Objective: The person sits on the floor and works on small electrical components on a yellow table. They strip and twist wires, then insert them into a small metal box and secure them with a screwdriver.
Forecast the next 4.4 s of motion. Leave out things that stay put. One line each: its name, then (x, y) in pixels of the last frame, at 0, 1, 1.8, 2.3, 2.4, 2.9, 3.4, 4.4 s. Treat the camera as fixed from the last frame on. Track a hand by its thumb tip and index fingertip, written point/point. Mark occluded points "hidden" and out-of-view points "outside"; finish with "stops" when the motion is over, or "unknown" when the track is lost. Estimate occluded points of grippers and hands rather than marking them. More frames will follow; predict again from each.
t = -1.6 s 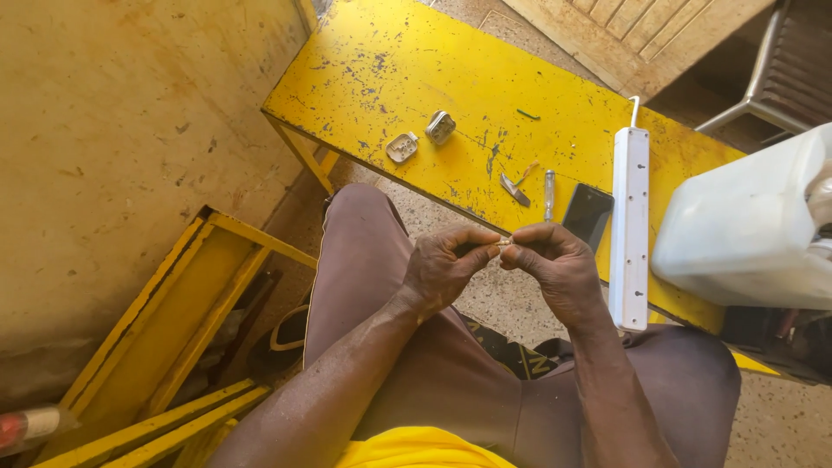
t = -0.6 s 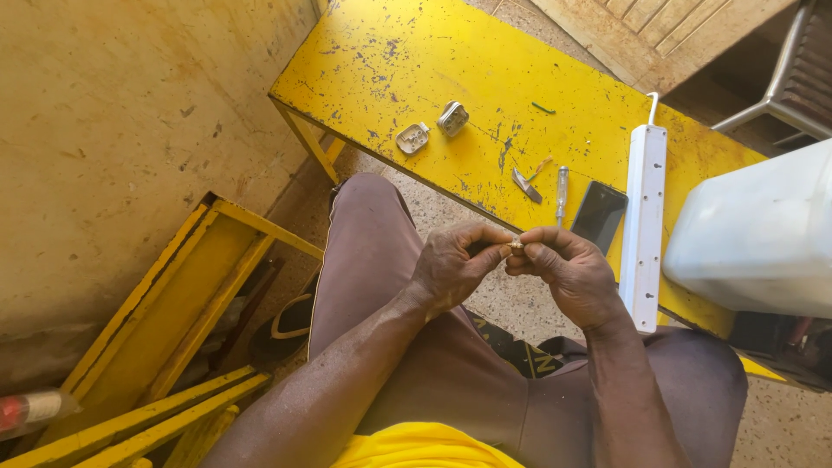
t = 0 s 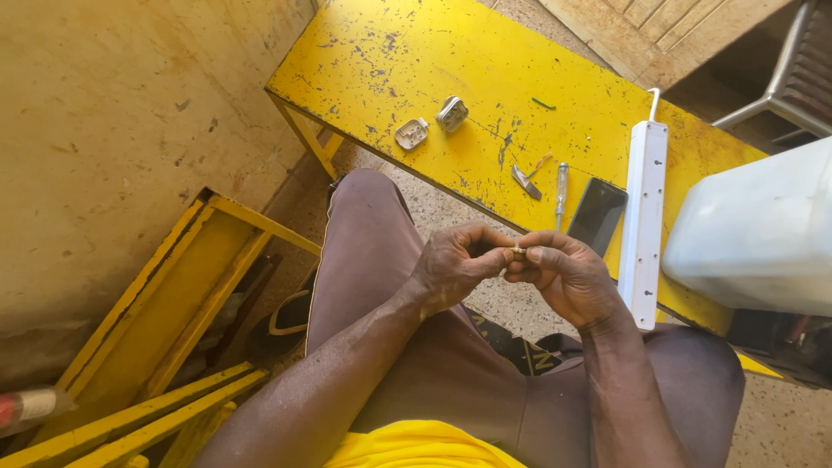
left hand: (513, 250)/(516, 239) (516, 262)/(521, 255) (510, 263)/(515, 256) (512, 265)/(521, 258) (513, 266)/(520, 259) (511, 258)/(514, 250) (505, 263)/(510, 260) (516, 255)/(519, 246)
right hand: (533, 253)/(521, 240) (533, 263)/(525, 252) (529, 263)/(517, 253) (532, 267)/(523, 257) (530, 266)/(522, 256) (522, 255)/(516, 247) (521, 261)/(517, 263) (529, 259)/(515, 257)

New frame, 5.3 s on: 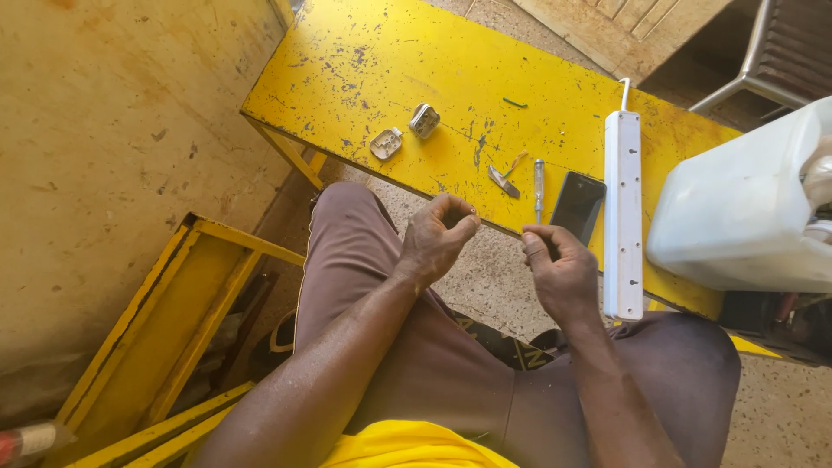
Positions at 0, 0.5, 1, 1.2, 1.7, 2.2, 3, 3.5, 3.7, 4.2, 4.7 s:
clear-handled tester screwdriver: (538, 194) (537, 192) (516, 204) (502, 205) (491, 180) (490, 164) (486, 163) (481, 171) (511, 172) (519, 219) (518, 219)
small brass fuse clip: (476, 217) (467, 185) (465, 190) (466, 189) (465, 191) (465, 190) (459, 191) (464, 190) (464, 188) (482, 204) (487, 210)
left hand: (476, 220)/(474, 215) (465, 192)/(463, 188) (464, 196)/(463, 190) (466, 195)/(464, 190) (466, 195)/(463, 190) (465, 196)/(462, 191) (460, 196)/(459, 191) (461, 194)/(463, 188) (466, 192)/(462, 188) (474, 197)/(480, 192) (484, 207)/(484, 197)
right hand: (527, 233)/(523, 228) (533, 207)/(544, 207) (512, 208)/(514, 194) (495, 209)/(496, 194) (487, 171)/(488, 166) (489, 154)/(489, 153) (482, 154)/(485, 151) (477, 158)/(487, 163) (518, 158)/(505, 162) (489, 221)/(490, 207) (487, 210)/(491, 206)

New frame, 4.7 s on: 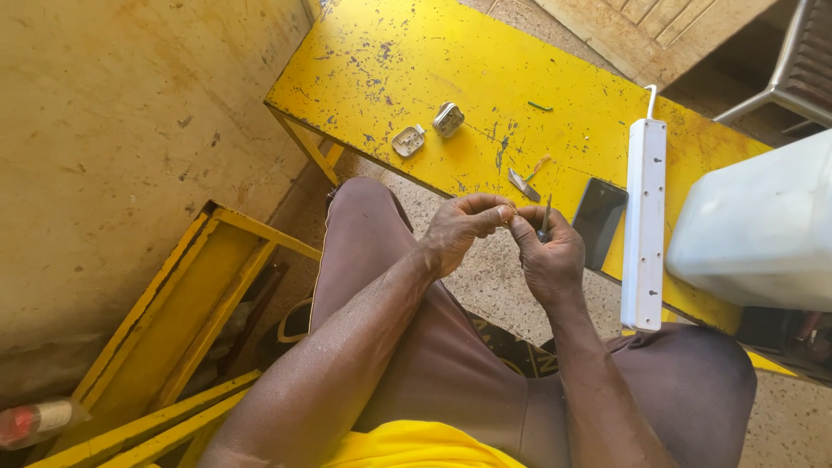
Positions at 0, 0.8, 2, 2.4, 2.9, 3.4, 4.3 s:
clear-handled tester screwdriver: (545, 225) (524, 194) (520, 180) (515, 182) (547, 194) (558, 189) (558, 189)
small brass fuse clip: (512, 214) (491, 202) (491, 201) (490, 199) (492, 195) (510, 221) (516, 236)
left hand: (509, 211)/(509, 201) (491, 203)/(491, 197) (497, 203)/(492, 197) (496, 202)/(492, 196) (485, 194)/(489, 191) (507, 215)/(510, 211) (510, 230)/(519, 222)
right hand: (513, 214)/(516, 210) (518, 181)/(520, 184) (518, 163)/(523, 172) (512, 163)/(520, 174) (553, 164)/(580, 160) (530, 218)/(527, 199) (513, 244)/(525, 237)

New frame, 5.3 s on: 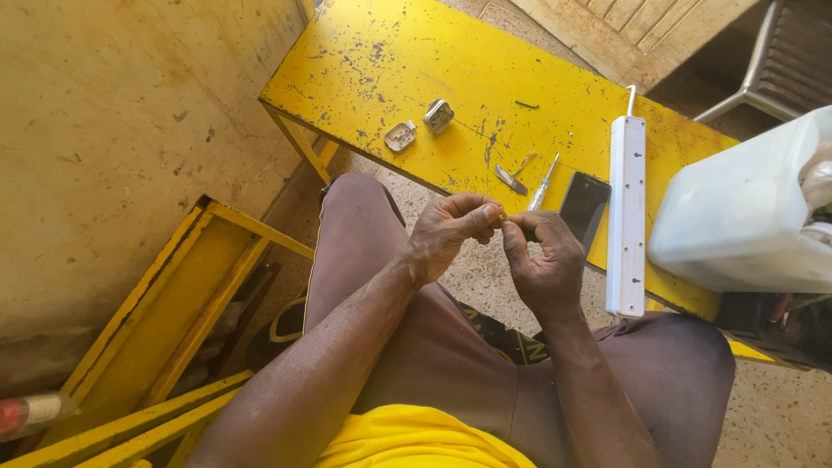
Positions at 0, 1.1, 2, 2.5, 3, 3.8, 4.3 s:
left hand: (495, 208)/(499, 203) (494, 208)/(500, 208) (431, 173)/(434, 173) (413, 148)/(415, 147) (430, 117)/(432, 116) stops
right hand: (509, 224)/(509, 220) (502, 225)/(500, 228) (470, 163)/(472, 158) (441, 126)/(444, 123) (438, 109)/(440, 101) (442, 107)/(441, 105) (447, 112)/(448, 110)

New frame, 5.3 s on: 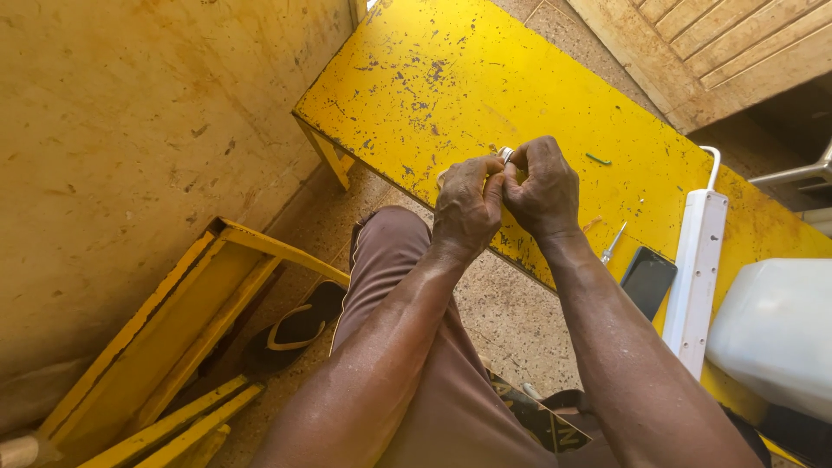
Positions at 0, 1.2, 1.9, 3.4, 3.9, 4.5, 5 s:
clear-handled tester screwdriver: (610, 248) (610, 248) hidden (565, 184) (566, 182) (568, 172) (564, 182)
right hand: (514, 169)/(514, 163) (513, 168)/(509, 167) (620, 204)/(620, 199) (528, 170)/(528, 178) (521, 165)/(527, 173) (520, 159)/(523, 164) (515, 169)/(512, 160)

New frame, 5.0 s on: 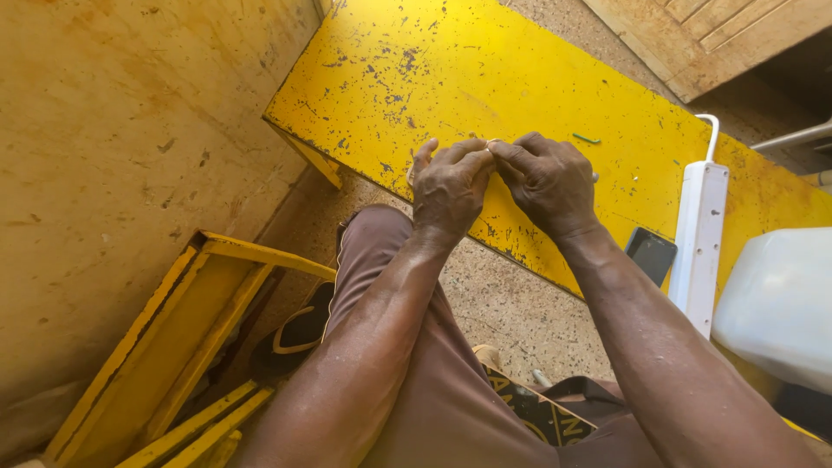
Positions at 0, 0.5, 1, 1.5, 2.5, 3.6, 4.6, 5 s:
clear-handled tester screwdriver: (547, 165) (552, 172) (540, 213) (556, 225) stops
small brass fuse clip: hidden hidden hidden hidden (569, 353) (553, 353) (552, 350) (558, 339)
left hand: (495, 159)/(496, 157) (496, 161)/(497, 159) (489, 169)/(490, 170) (551, 285)/(561, 268) (565, 358)/(572, 342) (546, 352)/(546, 338) (542, 352)/(551, 348) (564, 355)/(562, 325)
right hand: (495, 156)/(490, 147) (525, 160)/(522, 155) (538, 200)/(535, 189) (603, 308)/(613, 289) (570, 360)/(572, 334) (566, 363)/(555, 343) (562, 351)/(549, 338) (568, 336)/(551, 323)

